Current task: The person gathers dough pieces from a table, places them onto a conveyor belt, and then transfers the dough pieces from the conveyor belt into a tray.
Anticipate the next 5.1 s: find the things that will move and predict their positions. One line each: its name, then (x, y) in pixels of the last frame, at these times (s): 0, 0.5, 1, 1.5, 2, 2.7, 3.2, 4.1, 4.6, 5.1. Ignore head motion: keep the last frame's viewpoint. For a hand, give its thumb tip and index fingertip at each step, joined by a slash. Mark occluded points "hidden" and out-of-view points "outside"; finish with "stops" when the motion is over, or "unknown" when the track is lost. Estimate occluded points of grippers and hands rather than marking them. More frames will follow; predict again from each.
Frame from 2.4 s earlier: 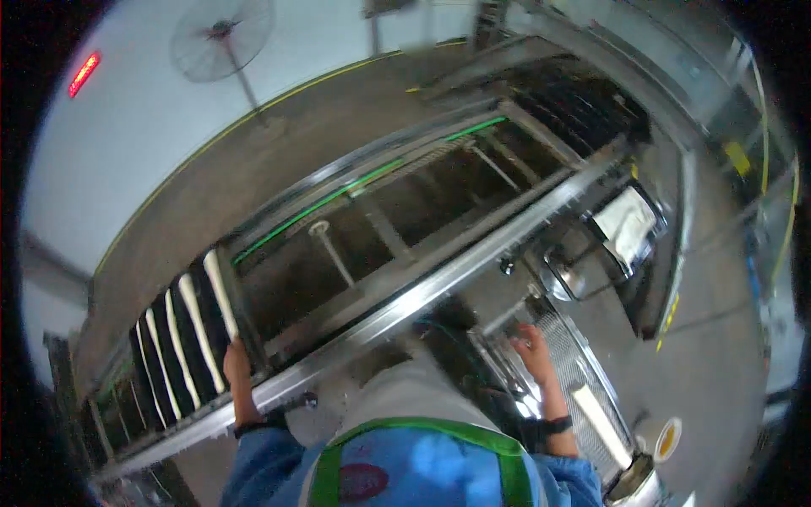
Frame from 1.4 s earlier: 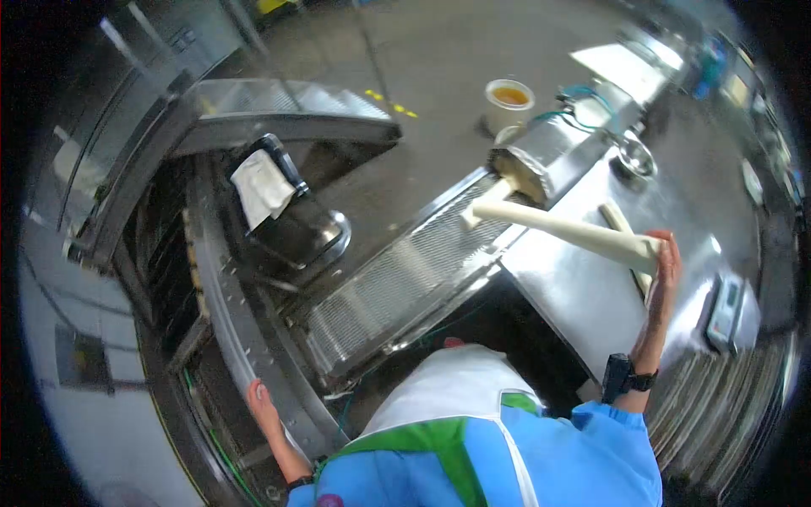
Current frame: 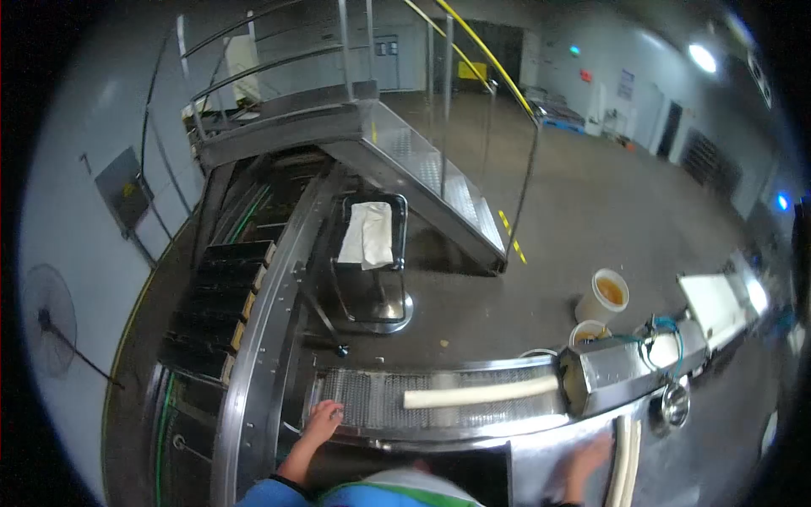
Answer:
long pale dough log: (482, 394) (451, 395) (418, 395) (491, 412) (608, 492) (622, 490) (622, 481) hidden hidden hidden
long pale dough log: hidden (518, 398) (518, 398) (518, 398) (518, 398) (518, 398) (469, 399) (352, 405) (289, 405) (175, 361)
long pale dough log: hidden hidden hidden hidden hidden hidden (538, 384) (538, 384) (513, 384) (499, 383)

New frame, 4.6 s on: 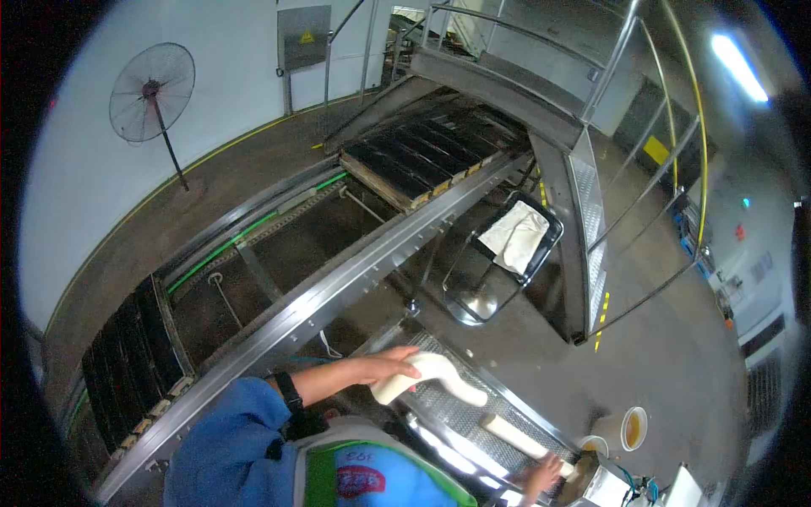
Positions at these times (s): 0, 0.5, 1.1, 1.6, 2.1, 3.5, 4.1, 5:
long pale dough log: hidden hidden hidden hidden hidden outside outside (202, 279)
long pale dough log: (428, 368) (342, 249) (316, 191) (93, 353) stops
long pale dough log: (523, 442) (516, 434) (495, 418) (479, 372) (322, 165) (106, 342) stops
long pale dough log: hidden hidden (555, 467) hidden hidden (501, 433) (427, 368) (209, 261)
left hand: (419, 376)/(416, 351) (361, 248)/(370, 229) (346, 208)/(332, 208) (320, 264)/(321, 251) (257, 308)/(257, 292) (466, 421)/(478, 408) (433, 367)/(443, 353) (244, 282)/(226, 266)
right hand: (532, 469)/(553, 453) (530, 450)/(544, 439) (505, 439)/(515, 428) (487, 370)/(491, 364) (309, 174)/(321, 164) outside outside (437, 357)/(439, 333)

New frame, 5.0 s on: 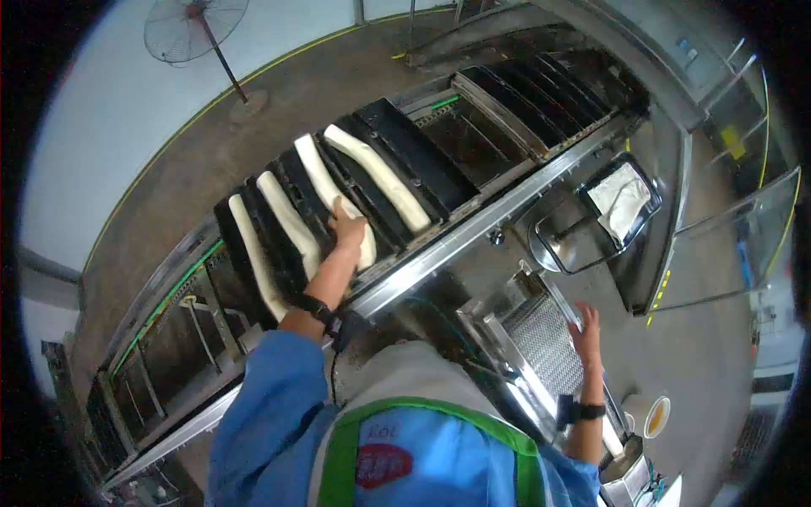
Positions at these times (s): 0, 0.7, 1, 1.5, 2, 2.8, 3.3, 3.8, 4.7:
long pale dough log: (380, 174) (380, 174) (380, 174) (380, 174) (245, 258) (210, 277) hidden hidden hidden
long pale dough log: (335, 199) (282, 245) (259, 251) (203, 298) (197, 296) (197, 296) hidden hidden hidden
long pale dough log: (610, 435) (590, 385) (609, 339) (286, 238) (255, 256) (255, 256) hidden hidden hidden
long pale dough log: hidden hidden hidden hidden hidden (612, 398) (644, 433) outside (572, 504)
left hand: (364, 218)/(337, 197) (304, 261)/(287, 244) (283, 264)/(267, 248) (257, 319)/(238, 296) (246, 228)/(225, 223) (285, 216)/(286, 198) (506, 249)/(516, 239) (585, 333)/(593, 330) (577, 353)/(582, 350)
right hand: (572, 325)/(581, 304) (606, 411)/(618, 401) (622, 340)/(621, 331) (341, 259)/(338, 223) (517, 304)/(506, 298) (574, 363)/(584, 348) (649, 442)/(657, 441) outside (590, 489)/(595, 495)

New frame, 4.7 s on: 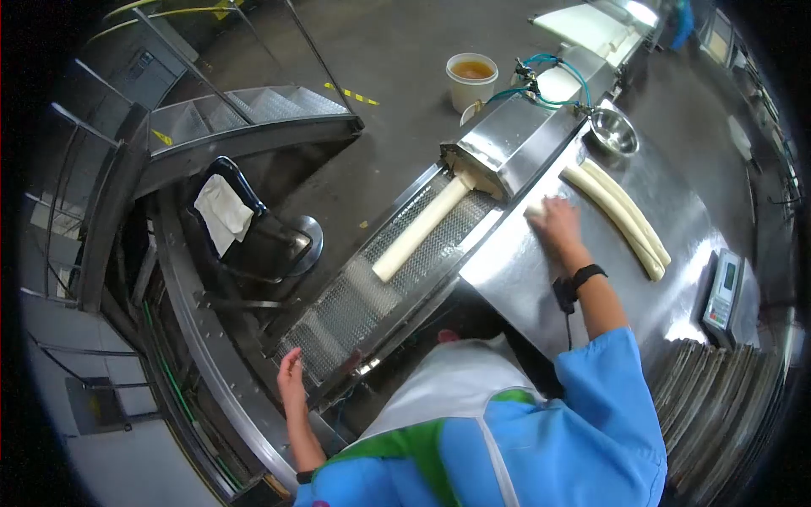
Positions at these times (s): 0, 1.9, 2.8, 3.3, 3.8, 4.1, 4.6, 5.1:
long pale dough log: (558, 241) hidden hidden hidden hidden hidden hidden (535, 325)
long pale dough log: (422, 227) (321, 336) (249, 414) (161, 446) (189, 475) stops
long pale dough log: hidden (436, 215) (411, 237) (397, 254) (374, 273) (267, 342) (178, 454) (246, 500)
left hand: (298, 363)/(297, 350) (327, 354)/(313, 344) (262, 407)/(259, 386) (159, 443)/(158, 430) (233, 448)/(235, 442) (263, 478)/(263, 472) (279, 499)/(272, 498) (251, 479)/(256, 482)
right hand: (533, 218)/(546, 201) (536, 249)/(535, 229) (439, 217)/(432, 200) (419, 247)/(410, 231) (389, 262)/(386, 250) (238, 359)/(239, 344) (146, 460)/(136, 444) (359, 309)/(351, 291)

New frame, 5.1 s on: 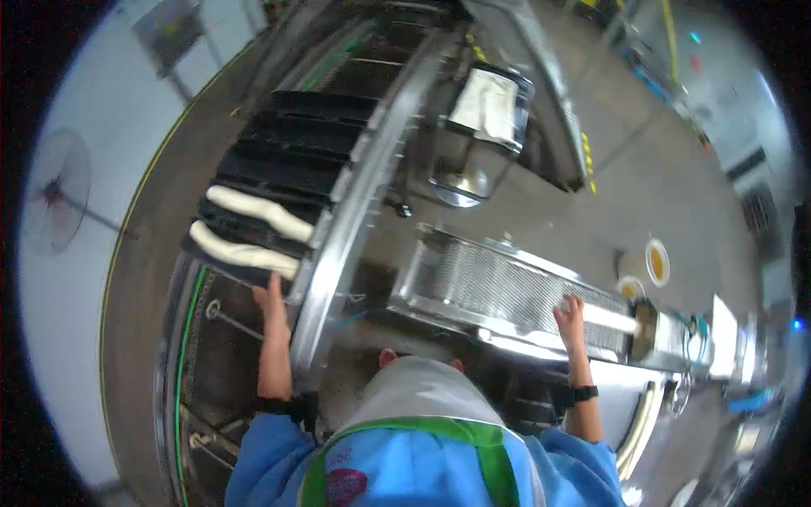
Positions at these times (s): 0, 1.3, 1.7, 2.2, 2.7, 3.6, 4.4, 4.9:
long pale dough log: (636, 425) (638, 381) (347, 234) (178, 460) stops
long pale dough log: (601, 317) (569, 295) (203, 297) (216, 295) (211, 331) (192, 404) (180, 479) (180, 479)
long pale dough log: hidden (619, 317) (619, 317) (619, 317) (590, 304) (362, 260) (184, 397) (196, 428)
left hand: (275, 274)/(259, 276) (569, 293)/(562, 274) (263, 278)/(258, 258) (256, 287)/(233, 285) (234, 329)/(217, 316) (241, 411)/(225, 401) (228, 393)/(209, 382) (252, 348)/(236, 335)
right hand: (557, 311)/(568, 297) (641, 386)/(644, 372) (410, 260)/(395, 218) (465, 264)/(461, 247) (606, 326)/(614, 306) (365, 291)/(357, 237) (401, 298)/(398, 283) (536, 303)/(547, 283)

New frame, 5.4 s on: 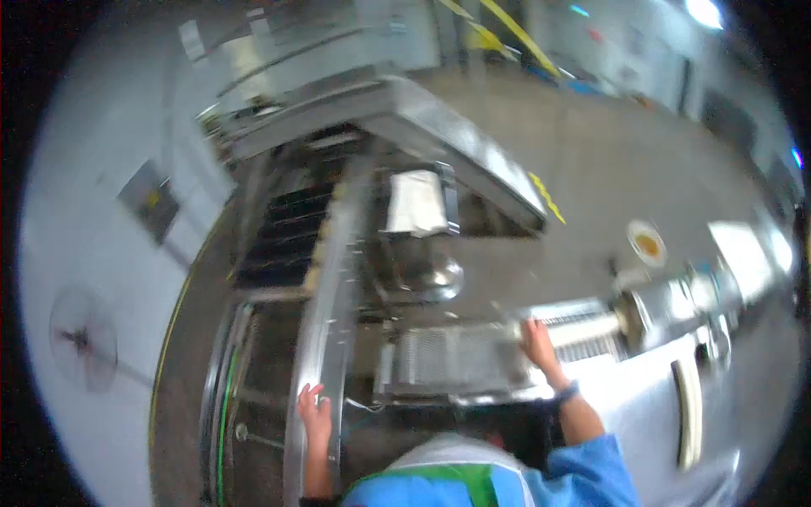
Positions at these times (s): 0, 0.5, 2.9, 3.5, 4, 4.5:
long pale dough log: (574, 332) (669, 417) hidden hidden hidden (676, 404)
long pale dough log: hidden hidden hidden (513, 344) (546, 337) (658, 415)
left hand: (327, 403)/(321, 390) (456, 359)/(460, 346) unknown
right hand: (525, 340)/(529, 322) (690, 454)/(689, 460) unknown

